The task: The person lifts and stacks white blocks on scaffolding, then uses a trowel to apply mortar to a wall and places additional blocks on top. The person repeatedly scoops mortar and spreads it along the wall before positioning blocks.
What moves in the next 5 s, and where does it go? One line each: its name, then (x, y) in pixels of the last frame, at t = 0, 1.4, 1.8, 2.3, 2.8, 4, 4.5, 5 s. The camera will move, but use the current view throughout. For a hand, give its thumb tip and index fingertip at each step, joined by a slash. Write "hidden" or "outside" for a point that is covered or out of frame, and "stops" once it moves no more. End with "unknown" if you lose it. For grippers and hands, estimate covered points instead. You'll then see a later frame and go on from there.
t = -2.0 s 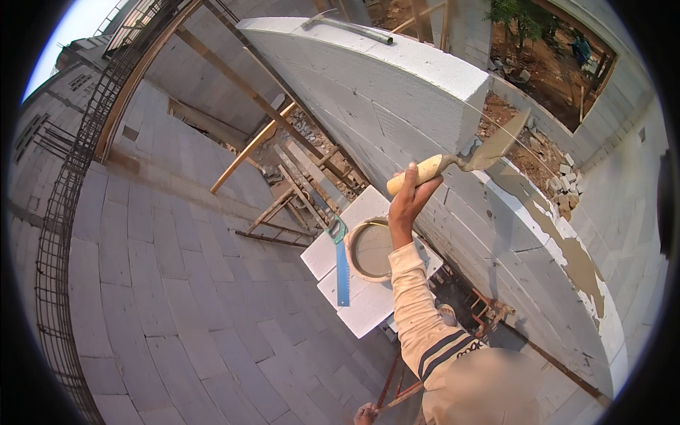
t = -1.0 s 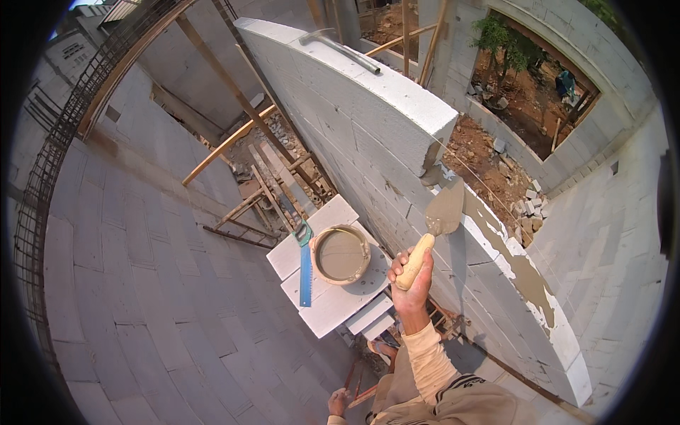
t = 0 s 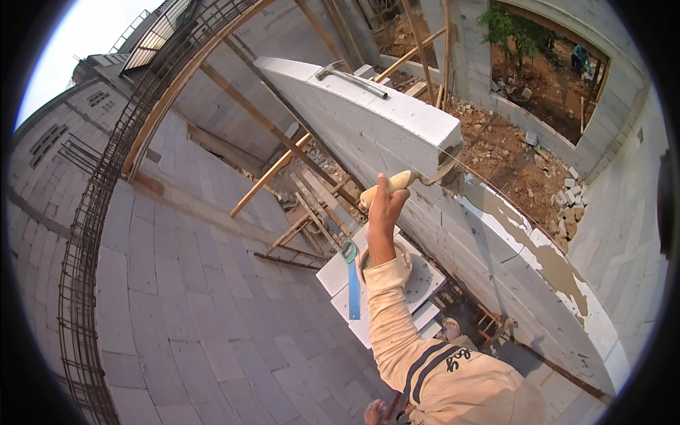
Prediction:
trowel with wooden handle: (423, 178) (390, 280) (382, 287) stops
large white concrete block: (409, 292) (409, 292) (409, 292) (409, 292) (409, 292) (409, 292) (404, 310) (410, 324)
left hand: (380, 397)/(383, 394) (424, 374)/(427, 373) (427, 373)/(431, 372) (423, 374)/(426, 373) (364, 353)/(363, 356) (351, 333)/(349, 338) (376, 339)/(364, 316) (369, 357)/(366, 332)
right hand: (383, 174)/(391, 183) (394, 285)/(395, 296) (380, 296)/(379, 304) (388, 300)/(389, 308) (452, 266)/(452, 266) (430, 267)/(438, 256) (435, 282)/(420, 272) (450, 296)/(428, 286)

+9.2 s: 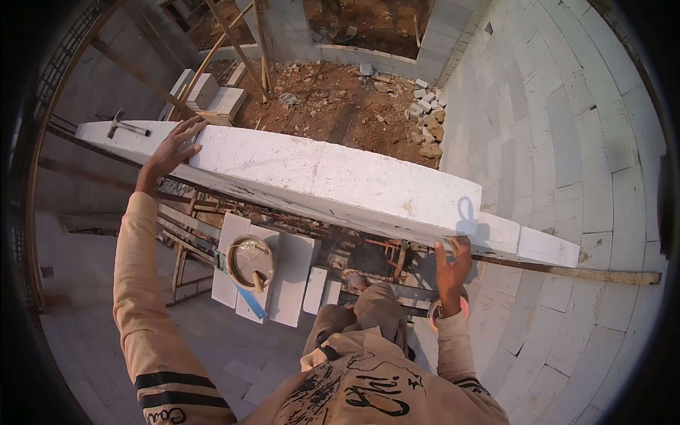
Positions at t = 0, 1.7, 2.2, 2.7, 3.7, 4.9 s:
large white concrete block: (335, 181) (314, 175) (313, 195) (313, 195) hidden hidden
large white concrete block: (291, 279) (291, 279) (291, 279) (291, 279) (291, 279) (288, 296)
right hand: (437, 244)/(453, 236) (497, 183)/(477, 166) (410, 280)/(408, 280) (377, 303)/(380, 305) (326, 260)/(330, 252) (303, 226)/(304, 227)

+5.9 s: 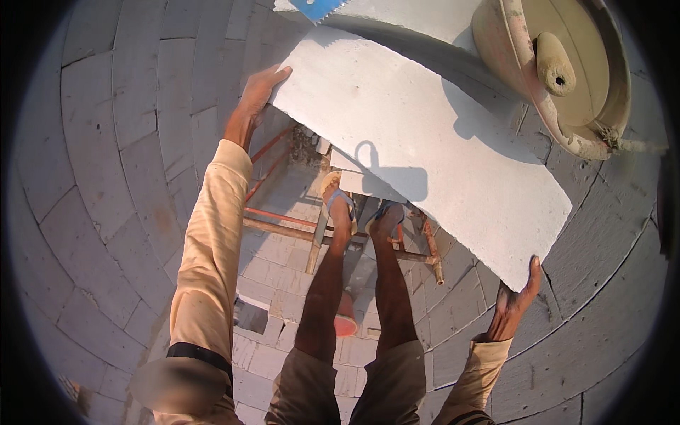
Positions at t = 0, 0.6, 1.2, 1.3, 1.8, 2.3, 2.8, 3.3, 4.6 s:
trowel with wooden handle: (551, 51) (551, 51) (551, 51) (551, 51) (551, 51) (551, 51) (535, 52) (582, 123) hidden
large white concrete block: (420, 143) (476, 242) (481, 201) (459, 182) (417, 158) (424, 173) (434, 154) stops
left hand: (289, 67)/(292, 68) (356, 66)/(361, 79) (372, 75)/(366, 69) (358, 72)/(354, 65) (296, 110)/(327, 84) unknown
right hand: (536, 261)/(530, 247) (511, 398)/(556, 375) (394, 402)/(547, 409) (347, 388)/(549, 389) unknown

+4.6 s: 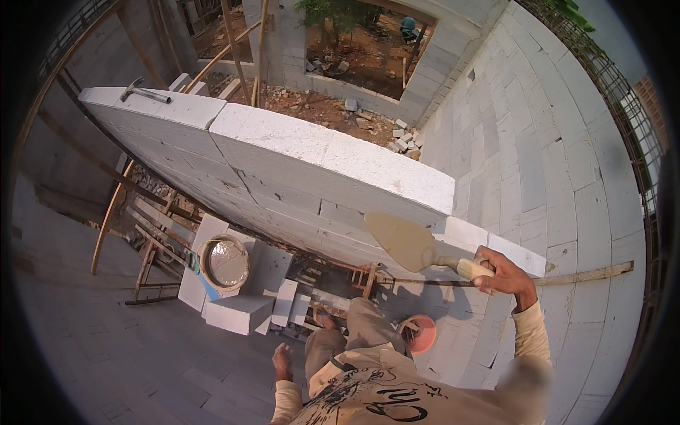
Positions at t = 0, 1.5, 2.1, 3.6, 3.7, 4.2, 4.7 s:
trowel with wooden handle: (436, 256) (499, 247) (515, 260) (529, 262) (526, 261) (431, 300) (241, 268)
left hand: (282, 346)/(284, 344) (320, 323)/(318, 321) (322, 324)/(319, 322) (322, 332)/(322, 331) (322, 333)/(322, 333) (327, 345)/(329, 345) (321, 376)/(325, 372)
right hand: (473, 283)/(477, 272) (514, 270)/(518, 262) (526, 278)/(528, 272) (528, 290)/(533, 278) (528, 290)/(533, 279) (436, 327)/(440, 316) (259, 275)/(265, 265)

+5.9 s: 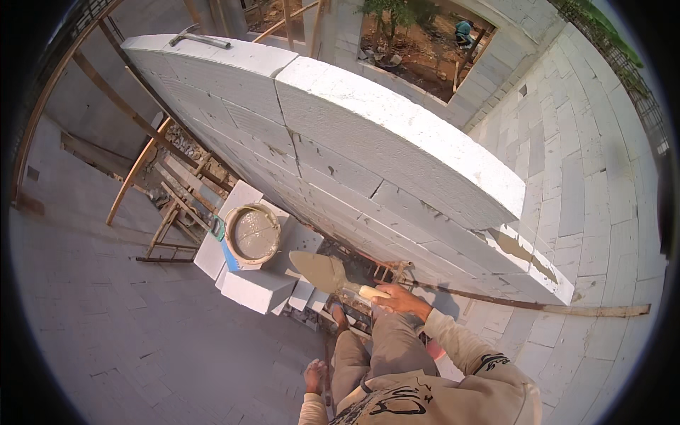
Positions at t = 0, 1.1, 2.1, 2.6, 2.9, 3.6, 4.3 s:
trowel with wooden handle: (340, 284) (561, 300) (524, 259) (519, 252) (514, 284) (522, 284) (557, 316)
left hand: (316, 362)/(320, 360) (340, 325)/(336, 322) (335, 332)/(334, 331) (330, 334)/(330, 331) (335, 335)/(335, 333) (328, 332)/(328, 330) (352, 308)/(347, 306)
right hand: (371, 300)/(375, 299) (562, 322)/(568, 314) (529, 286)/(535, 272) (517, 287)/(521, 281) (522, 298)/(505, 308) (522, 306)/(523, 312) (553, 327)/(546, 336)

